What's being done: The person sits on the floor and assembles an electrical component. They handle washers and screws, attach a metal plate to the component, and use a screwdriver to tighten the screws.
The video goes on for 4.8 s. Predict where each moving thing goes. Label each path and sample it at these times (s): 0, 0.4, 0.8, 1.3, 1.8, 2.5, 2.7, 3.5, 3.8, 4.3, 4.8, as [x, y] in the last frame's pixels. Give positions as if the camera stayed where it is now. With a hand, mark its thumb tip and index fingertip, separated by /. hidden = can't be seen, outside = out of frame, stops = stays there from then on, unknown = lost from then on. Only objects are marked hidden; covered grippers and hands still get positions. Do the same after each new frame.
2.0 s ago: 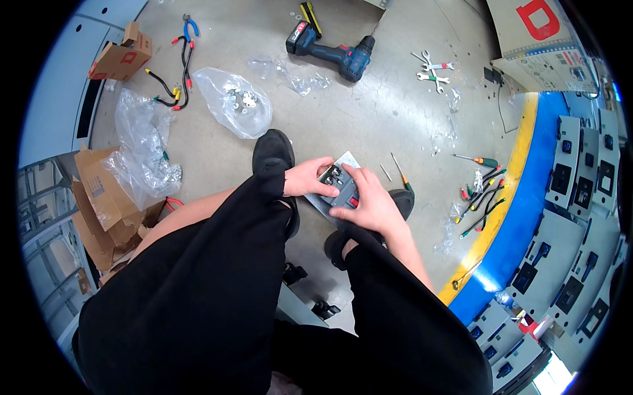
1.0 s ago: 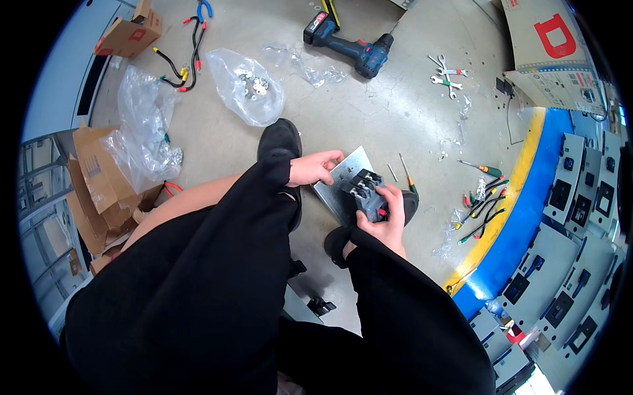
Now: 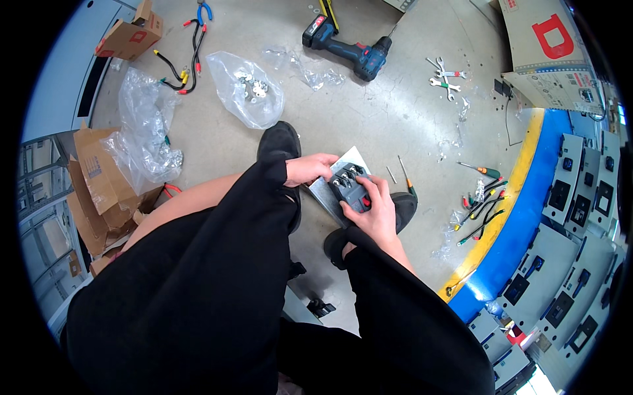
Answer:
gray circuit breaker with red switch: [353, 190] [351, 186] [352, 189] [349, 189] [347, 181] [349, 180] [352, 180] [347, 180] [348, 179] [341, 168] [347, 171]
bent metal mounting plate: [341, 182] [337, 179] [343, 184] [342, 183] [342, 177] [344, 176] [346, 176] [342, 176] [342, 176] [348, 172] [348, 168]
long metal screw: [392, 175] [392, 175] [392, 175] [389, 172] [383, 209] [372, 201] hidden hidden hidden hidden hidden
left hand: [331, 179]/[349, 170] [345, 183]/[345, 169] [338, 180]/[337, 169] [336, 177]/[337, 167] [331, 168]/[332, 159] [334, 169]/[334, 159] [334, 169]/[334, 159] [334, 169]/[335, 160] [334, 169]/[335, 159] [325, 153]/[335, 150] [330, 164]/[335, 150]
right hand: [346, 204]/[360, 179] [350, 199]/[365, 171] [396, 186]/[397, 179] [388, 184]/[392, 182] [385, 212]/[385, 209] [366, 206]/[370, 204] [362, 201]/[363, 201] [358, 198]/[362, 190] [376, 180]/[371, 186] [382, 180]/[363, 178] [371, 185]/[363, 180]

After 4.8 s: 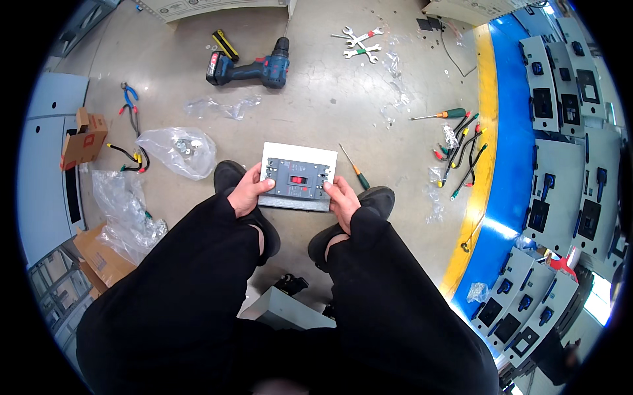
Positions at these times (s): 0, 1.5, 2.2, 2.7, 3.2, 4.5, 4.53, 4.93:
gray circuit breaker with red switch: [298, 179] [311, 198] [311, 203] [311, 203] [306, 202] [292, 197] stops
bent metal mounting plate: [298, 176] [313, 179] [312, 182] [311, 180] [304, 179] stops
left hand: [275, 181]/[281, 165] [286, 212]/[291, 182] [286, 217]/[291, 184] [288, 201]/[291, 186] [290, 193]/[292, 186] [283, 190]/[289, 188] stops
right hand: [326, 183]/[321, 179] [330, 210]/[341, 179] [328, 191]/[341, 177] [329, 190]/[341, 177] [323, 185]/[328, 163] [291, 210]/[290, 169] stops

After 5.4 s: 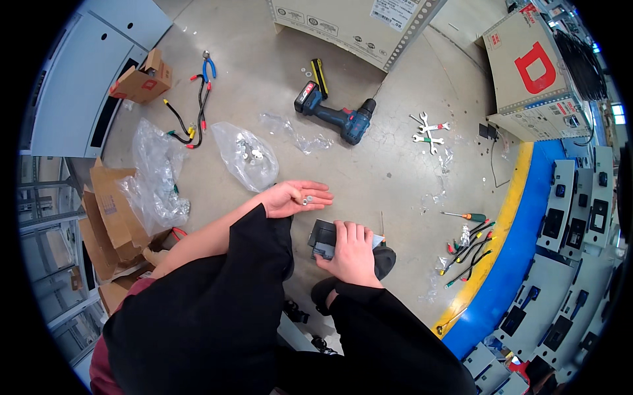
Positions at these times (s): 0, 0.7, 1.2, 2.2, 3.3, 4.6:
gray circuit breaker with red switch: [326, 241] [328, 241] [324, 246] [325, 245] [327, 228] [341, 229]
bent metal mounting plate: [338, 234] [339, 235] [338, 239] [342, 237] [351, 226] [351, 212]
left hand: [305, 202]/[327, 189] [312, 208]/[321, 204] [320, 230]/[324, 228] [305, 229]/[314, 232] [326, 212]/[329, 212] [314, 237]/[330, 203]
right hand: [323, 255]/[340, 224] [322, 255]/[340, 225] [321, 260]/[336, 229] [322, 257]/[336, 228] [326, 239]/[342, 216] [374, 225]/[383, 214]

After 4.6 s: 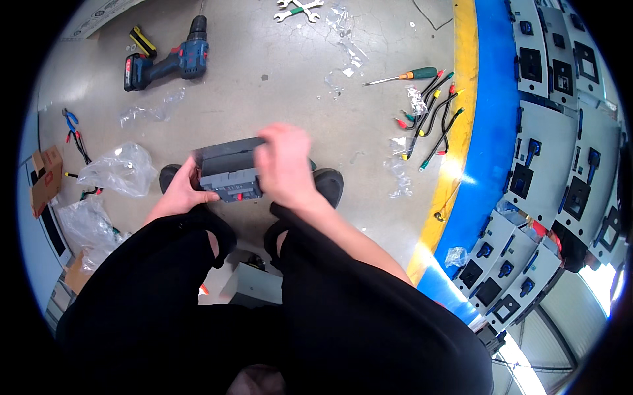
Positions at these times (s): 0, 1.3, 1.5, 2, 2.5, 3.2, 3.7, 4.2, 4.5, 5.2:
thin green and orange screwdriver: hidden [347, 126] [346, 126] [369, 113] [380, 110] [417, 122] [436, 87] [412, 52] [423, 59] [415, 135]
thick green and orange screwdriver: [408, 76] [408, 76] [408, 76] [408, 76] [408, 76] [408, 76] [408, 76] [404, 72] [412, 63] [404, 131]
right hand: [260, 154]/[264, 135] [347, 136]/[348, 135] [346, 137]/[347, 139] [367, 124]/[359, 122] [377, 118]/[374, 120] [410, 119]/[406, 119] [427, 91]/[421, 96] [420, 77]/[420, 63] [423, 80]/[429, 75] [408, 149]/[414, 146]

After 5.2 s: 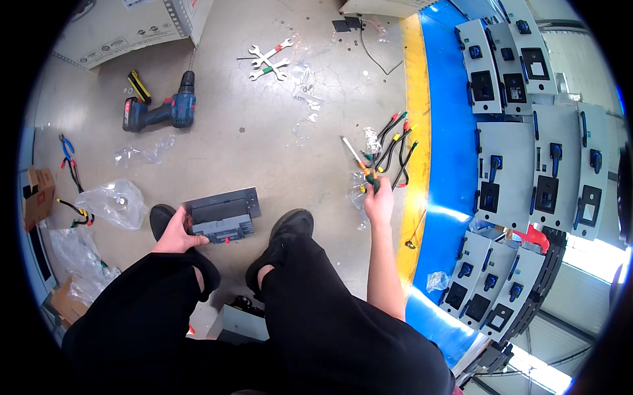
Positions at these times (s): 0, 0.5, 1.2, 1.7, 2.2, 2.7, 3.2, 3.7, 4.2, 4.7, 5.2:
gray circuit breaker with red switch: [222, 223] [222, 226] [223, 226] [221, 224] [223, 220] [223, 205] [220, 203] [220, 203] [221, 203] [225, 206] [234, 214]
bent metal mounting plate: [224, 201] [224, 206] [224, 206] [224, 204] [223, 198] [218, 186] [212, 189] [212, 190] [213, 189] [217, 188] [230, 197]
thin green and orange screwdriver: [375, 172] [399, 162] [408, 126] [375, 142] [334, 162] [264, 212] [213, 227] [211, 228] [202, 235] [205, 247] [224, 269]
thick green and orange screwdriver: [365, 170] [392, 158] [416, 131] [369, 128] [337, 109] stops
left hand: [206, 244]/[201, 206] [208, 246]/[202, 209] [209, 246]/[202, 209] [206, 245]/[201, 206] [209, 238]/[204, 200] [209, 221]/[208, 191] [206, 221]/[207, 189] [207, 222]/[207, 190] [208, 222]/[206, 190] [211, 224]/[207, 193] [216, 234]/[206, 202]
right hand: [370, 186]/[376, 182] [391, 171]/[397, 173] [405, 131]/[409, 135] [365, 142]/[375, 142] [331, 171]/[339, 174] [273, 222]/[279, 212] [224, 235]/[219, 227] [222, 233]/[216, 228] [210, 243]/[210, 241] [219, 263]/[210, 257] [225, 291]/[229, 273]

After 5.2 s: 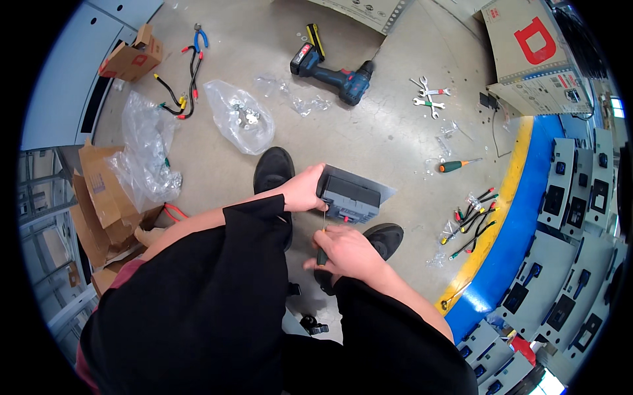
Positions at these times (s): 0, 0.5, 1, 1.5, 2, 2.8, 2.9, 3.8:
gray circuit breaker with red switch: [350, 199] [353, 197] [366, 173] [358, 191] [360, 200] [369, 198] stops
bent metal mounting plate: [356, 184] [357, 180] [369, 152] [358, 170] stops
thin green and orange screwdriver: [323, 240] [327, 238] [348, 218] [343, 217] [339, 217] [349, 215] stops
left hand: [322, 206]/[329, 174] [329, 206]/[333, 175] [345, 188]/[339, 150] [335, 202]/[339, 175] [330, 204]/[340, 181] [337, 199]/[343, 187] [336, 197]/[343, 186] [331, 201]/[343, 183]
right hand: [311, 260]/[325, 246] [316, 262]/[327, 246] [340, 234]/[339, 222] [344, 223]/[342, 224] [341, 220]/[341, 220] [350, 219]/[350, 217] stops

